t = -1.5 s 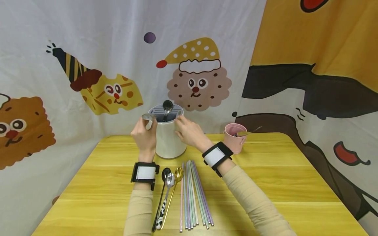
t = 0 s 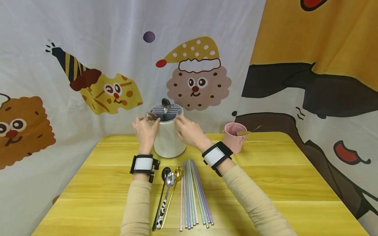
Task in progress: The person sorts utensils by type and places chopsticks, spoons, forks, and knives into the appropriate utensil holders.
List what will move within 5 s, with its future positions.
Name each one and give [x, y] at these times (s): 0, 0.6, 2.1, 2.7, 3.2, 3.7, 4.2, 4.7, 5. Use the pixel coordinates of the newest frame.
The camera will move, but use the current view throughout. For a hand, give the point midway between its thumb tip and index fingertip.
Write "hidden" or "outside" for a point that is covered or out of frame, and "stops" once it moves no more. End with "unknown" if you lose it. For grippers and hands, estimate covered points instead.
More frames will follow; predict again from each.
black spoon: [161, 194] [161, 194] [163, 187] [155, 184] [152, 182] [152, 162] [148, 133] [146, 118] [145, 113]
left hand: [156, 119] [158, 136] [162, 191] [154, 183] [153, 174] [150, 159] [146, 130] [146, 116] [145, 110]

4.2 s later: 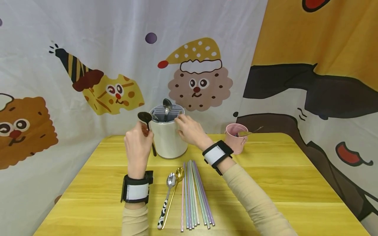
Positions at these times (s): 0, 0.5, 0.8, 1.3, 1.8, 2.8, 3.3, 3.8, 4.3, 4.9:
black spoon: [150, 133] [147, 118] [146, 113] [151, 113] [154, 114] [157, 116] stops
left hand: [148, 130] [148, 116] [147, 111] [151, 110] [154, 112] [156, 119] [155, 126] [161, 146] [167, 177] [166, 188]

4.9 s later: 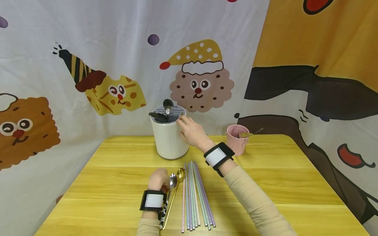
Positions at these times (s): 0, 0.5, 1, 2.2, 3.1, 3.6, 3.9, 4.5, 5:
spoon with cow-print handle: [167, 200] [168, 198] [168, 192] [162, 159] [148, 123] [152, 115] [154, 115] [155, 117] [155, 118]
left hand: [167, 189] [173, 194] [173, 190] [165, 153] [148, 120] [152, 111] [156, 113] [160, 118] [163, 125]

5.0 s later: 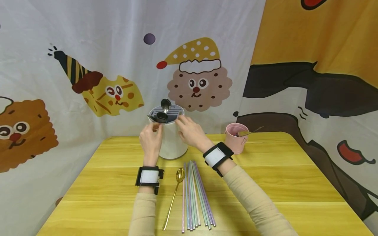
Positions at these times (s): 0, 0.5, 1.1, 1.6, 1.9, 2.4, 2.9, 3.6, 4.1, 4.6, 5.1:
gold spoon: [174, 196] [174, 196] [174, 196] [175, 193] [174, 192] [170, 183] [167, 169] [159, 141] [147, 132] [150, 126] [152, 117]
left hand: [161, 125] [165, 142] [176, 175] [179, 190] [178, 189] [173, 174] [170, 160] [162, 139] [150, 130] [151, 124] [154, 116]

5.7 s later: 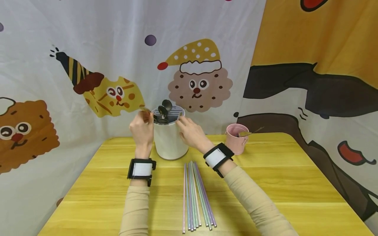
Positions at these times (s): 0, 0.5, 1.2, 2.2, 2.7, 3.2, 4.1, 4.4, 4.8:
purple chopstick: hidden hidden [205, 195] [205, 195] [205, 196] [206, 196] [202, 160] [207, 147] [211, 130]
left hand: [152, 112] [156, 114] [158, 122] stops
right hand: [179, 127] [179, 127] [179, 127] [199, 176] [203, 186] [204, 187] [207, 154] [210, 147] [210, 130]

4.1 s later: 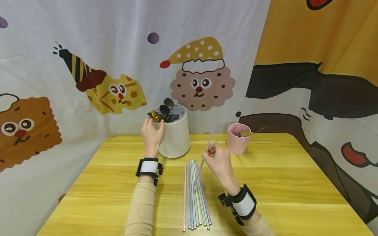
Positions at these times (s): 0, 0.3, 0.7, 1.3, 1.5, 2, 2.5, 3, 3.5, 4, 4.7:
purple chopstick: [203, 159] [209, 147] [213, 129] [192, 110] [186, 107] [184, 107] [176, 111] stops
purple chopstick: [203, 195] [203, 195] [203, 195] [203, 195] [203, 195] [203, 195] [203, 195] [203, 195] [203, 195] [204, 194] [203, 177]
right hand: [209, 153] [212, 147] [212, 130] [192, 111] [187, 109] [185, 113] [192, 132] [196, 157] [203, 179] [202, 181] [201, 164]

